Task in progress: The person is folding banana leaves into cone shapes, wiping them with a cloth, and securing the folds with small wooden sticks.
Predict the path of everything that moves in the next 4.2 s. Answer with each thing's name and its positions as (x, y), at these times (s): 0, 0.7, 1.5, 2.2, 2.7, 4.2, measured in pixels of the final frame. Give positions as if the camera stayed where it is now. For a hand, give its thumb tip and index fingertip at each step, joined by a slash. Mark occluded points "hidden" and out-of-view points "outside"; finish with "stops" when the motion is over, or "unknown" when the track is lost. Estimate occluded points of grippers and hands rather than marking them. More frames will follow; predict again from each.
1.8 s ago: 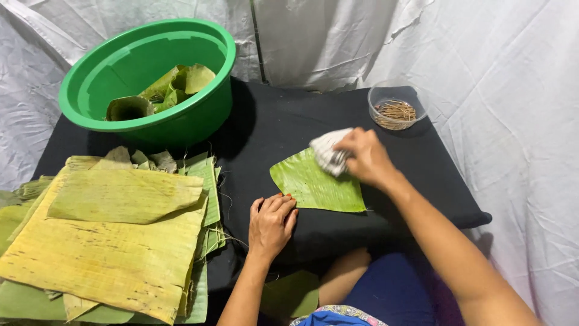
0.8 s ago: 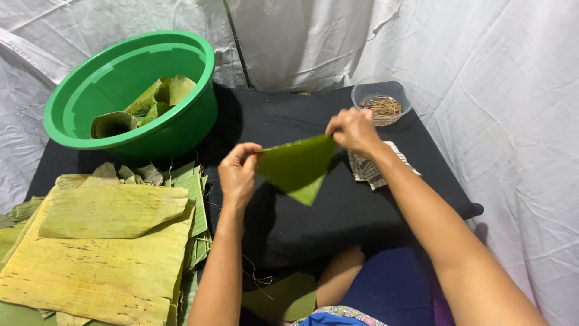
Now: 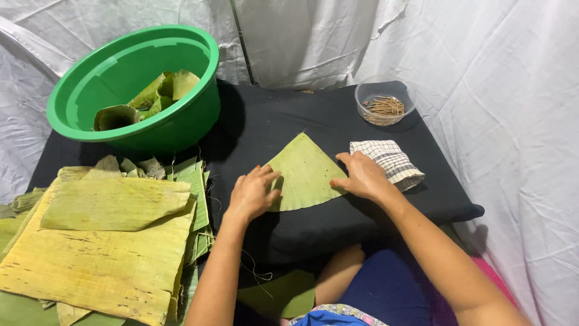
green banana leaf piece: (303, 176) (305, 175) (312, 192) (299, 168) (304, 174) (305, 157)
left hand: (278, 193)/(282, 174) (288, 177)/(290, 137) (284, 176)/(288, 159) (275, 164)/(270, 145) (278, 168)/(278, 153) (270, 162)/(268, 151)
right hand: (329, 183)/(339, 158) (344, 167)/(327, 164) (324, 157)/(315, 154) (318, 152)/(338, 126) (308, 168)/(306, 139) (338, 132)/(334, 123)

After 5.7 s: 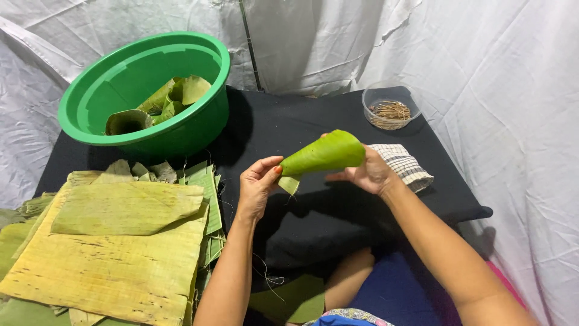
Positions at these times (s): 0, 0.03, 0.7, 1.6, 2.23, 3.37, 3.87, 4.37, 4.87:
green banana leaf piece: (324, 155) (326, 158) (325, 170) (321, 157) (312, 137) (288, 135) (307, 139) (317, 147) (305, 144)
left hand: (279, 168)/(279, 157) (280, 169)/(280, 157) (295, 177)/(299, 162) (300, 175)/(307, 162) (308, 174)/(300, 151) (299, 164)/(291, 153) (309, 166)/(302, 163) (308, 168)/(311, 160) (297, 160)/(302, 153)
right hand: (346, 142)/(327, 134) (342, 145)/(324, 138) (328, 153)/(319, 134) (341, 139)/(327, 129) (321, 158)/(322, 147) (346, 275)/(353, 288) (313, 163)/(315, 159) (322, 162)/(325, 157) (374, 166)/(363, 157)

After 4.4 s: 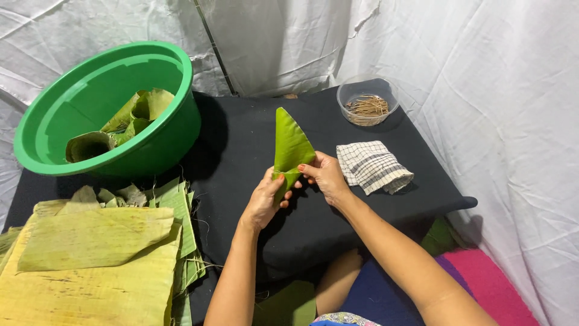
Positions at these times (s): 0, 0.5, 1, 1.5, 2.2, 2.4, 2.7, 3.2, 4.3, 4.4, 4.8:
green banana leaf piece: (290, 151) (277, 149) (291, 150) (314, 128) (325, 113) (315, 111) (319, 110) (303, 105) (288, 104) stops
white checkered cloth: (373, 167) (383, 170) (359, 157) stops
left hand: (282, 175)/(286, 165) (270, 167)/(276, 158) (276, 169)/(286, 162) (306, 142)/(308, 129) (308, 124)/(313, 114) (300, 125)/(304, 116) (304, 127)/(306, 114) (299, 127)/(295, 116) (296, 123)/(293, 123) stops
right hand: (296, 167)/(300, 161) (352, 164)/(341, 156) (300, 160)/(296, 151) (317, 142)/(312, 134) (324, 127)/(318, 116) (322, 118)/(317, 107) (330, 110)/(329, 104) (343, 101)/(338, 87) (369, 101)/(365, 102) (363, 110)/(360, 111) (366, 107)/(363, 108)

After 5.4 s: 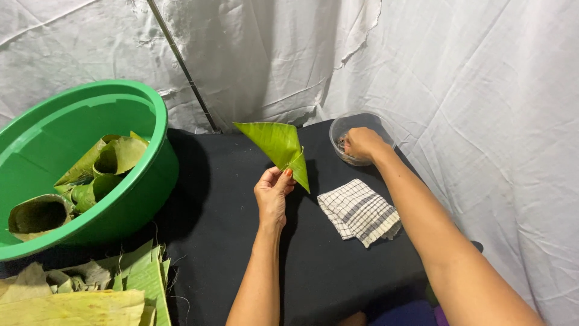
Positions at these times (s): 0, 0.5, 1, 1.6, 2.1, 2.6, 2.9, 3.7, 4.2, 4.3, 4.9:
green banana leaf piece: (280, 148) (281, 148) (281, 147) (280, 148) (275, 145) (283, 150) (289, 154) (275, 151) (273, 151) (275, 152) (293, 157)
small wooden stick: hidden hidden hidden (355, 138) (305, 158) (300, 175) (300, 175) (296, 172) (298, 173) (297, 174) hidden
left hand: (290, 169)/(287, 169) (291, 171)/(288, 169) (291, 170)/(288, 169) (290, 171)/(287, 169) (286, 169)/(283, 167) (286, 173)/(285, 168) (287, 177)/(288, 170) (286, 174)/(283, 174) (283, 172)/(280, 171) (283, 172)/(281, 172) (287, 181)/(289, 177)
right hand: (347, 151)/(350, 152) (347, 151)/(352, 153) (352, 152)/(351, 151) (356, 136)/(355, 139) (313, 160)/(308, 155) (302, 177)/(304, 173) (301, 178)/(304, 175) (297, 174)/(300, 168) (302, 174)/(305, 177) (300, 173)/(306, 179) (300, 174)/(306, 184)

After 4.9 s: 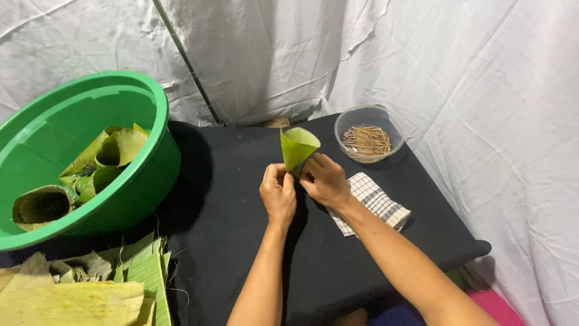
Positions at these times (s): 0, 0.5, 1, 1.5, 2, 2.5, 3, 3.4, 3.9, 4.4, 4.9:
green banana leaf piece: (297, 150) (285, 151) (280, 148) (281, 146) (283, 146) (281, 145) (296, 148) (296, 146) (300, 148) (304, 155) (303, 158)
left hand: (290, 174)/(292, 170) (290, 169)/(290, 169) (287, 166)/(285, 166) (289, 166)/(291, 164) (291, 166)/(294, 164) (285, 166)/(288, 164) (283, 170)/(289, 167) (279, 164)/(279, 157) (291, 173)/(285, 161) (293, 181)/(285, 163) (290, 186)/(281, 158)
right hand: (303, 168)/(308, 177) (302, 170)/(306, 173) (296, 173)/(299, 170) (296, 172)/(299, 169) (297, 171)/(299, 170) (297, 172)/(299, 170) (320, 140)/(312, 138) (306, 158)/(305, 158) (303, 160)/(311, 127) (308, 162)/(306, 147) (315, 154)/(311, 152)

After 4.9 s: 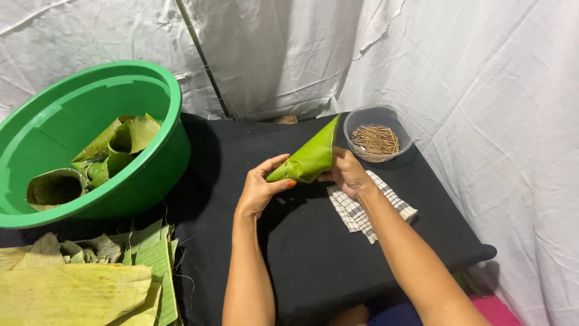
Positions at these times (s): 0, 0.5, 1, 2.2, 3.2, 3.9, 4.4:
green banana leaf piece: (310, 158) (317, 161) (329, 164) (310, 186) (297, 178) (292, 164) (295, 167)
left hand: (297, 185)/(288, 157) (291, 178)/(286, 159) (289, 173)/(290, 166) (283, 167)/(273, 149) (266, 154)/(268, 152) (262, 159)/(261, 153) (270, 157)/(270, 151)
right hand: (323, 155)/(318, 152) (315, 173)/(314, 157) (316, 178)/(314, 162) (306, 171)/(305, 162) (309, 165)/(295, 167) (300, 167)/(303, 157) (295, 173)/(293, 169)

